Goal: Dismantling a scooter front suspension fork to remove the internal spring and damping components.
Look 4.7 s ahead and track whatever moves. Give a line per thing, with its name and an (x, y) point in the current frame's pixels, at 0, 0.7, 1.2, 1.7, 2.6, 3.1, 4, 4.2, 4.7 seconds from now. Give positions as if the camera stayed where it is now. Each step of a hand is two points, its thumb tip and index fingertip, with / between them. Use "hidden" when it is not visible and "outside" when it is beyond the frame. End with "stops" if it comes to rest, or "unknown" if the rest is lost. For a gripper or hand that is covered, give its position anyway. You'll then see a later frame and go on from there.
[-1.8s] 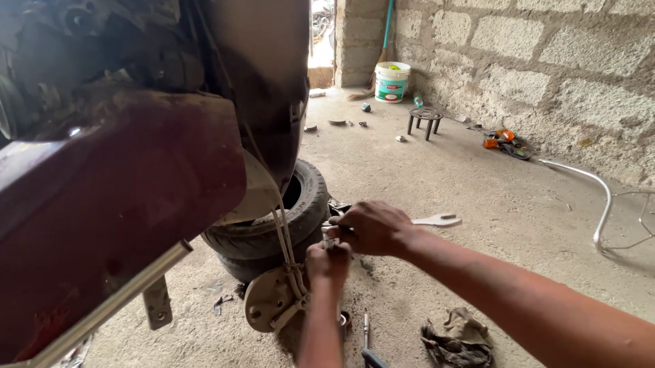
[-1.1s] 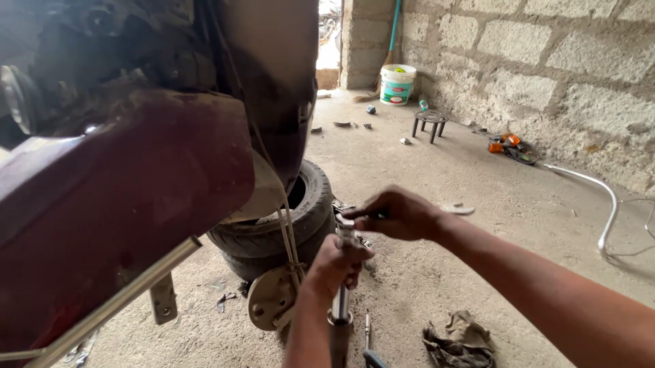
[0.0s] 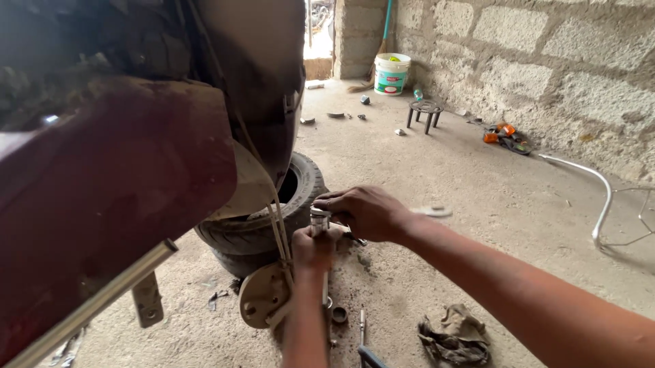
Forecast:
fork leg with chrome inner tube: (324, 298) (304, 303) (302, 307) (301, 303) (329, 303) (329, 315) (327, 320) (330, 320) (335, 326)
large double open-ended wrench: (394, 212) (386, 225) (382, 229) (383, 227) (384, 216) (391, 216) (430, 345) stops
metal fork cap bolt: (319, 212) (308, 214) (304, 217) (311, 214) (323, 213) hidden hidden hidden hidden
left hand: (344, 234)/(337, 238) (319, 230)/(320, 242) (319, 235)/(317, 242) (321, 234)/(319, 250) (344, 243)/(337, 249) (363, 262)/(345, 262) (357, 261)/(348, 265) (361, 261)/(348, 266) (370, 275)/(362, 277)
right hand: (325, 218)/(308, 212) (323, 218)/(296, 202) (326, 228)/(296, 210) (329, 228)/(303, 208) (341, 208)/(314, 207) (350, 222)/(326, 219) (329, 221)/(319, 223) (332, 220)/(322, 219) (395, 69)/(387, 73)

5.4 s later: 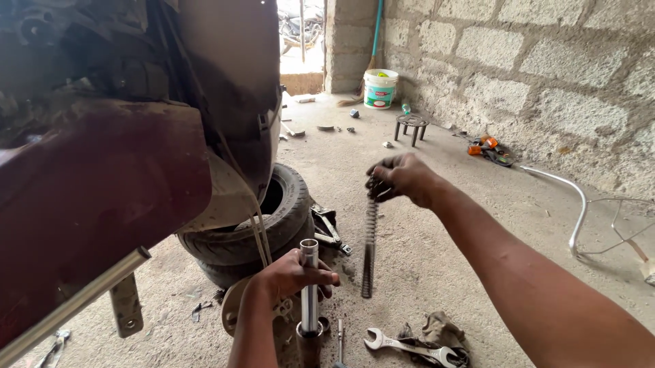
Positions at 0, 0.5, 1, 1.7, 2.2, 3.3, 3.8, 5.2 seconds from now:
fork leg with chrome inner tube: (309, 325) (310, 325) (311, 326) (317, 320) (322, 316) (393, 290) (391, 297) (352, 259)
long coil spring: (370, 240) (365, 247) (364, 267) outside stops
left hand: (337, 279)/(327, 285) (339, 279)/(328, 283) (339, 278)/(327, 287) (340, 269)/(333, 284) (340, 266)/(338, 279) (316, 296)/(330, 301) (317, 311)/(330, 313) (305, 292)/(311, 279)
right hand: (376, 166)/(372, 171) (365, 184)/(357, 189) (358, 233)/(356, 234) (362, 255)/(359, 257) (327, 251)/(327, 254) (416, 282)/(406, 270) (430, 283)/(409, 262) (373, 253)/(348, 224)

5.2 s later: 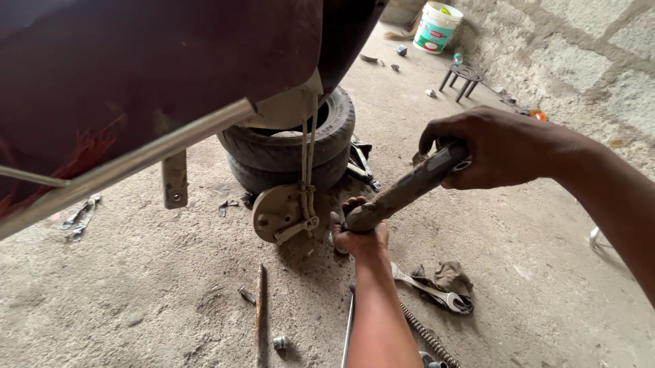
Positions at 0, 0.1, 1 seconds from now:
left hand: (334, 215)/(344, 204) (336, 216)/(346, 206) (319, 190)/(338, 193)
right hand: (443, 188)/(420, 153) (443, 189)/(422, 153) (495, 204)/(483, 197)

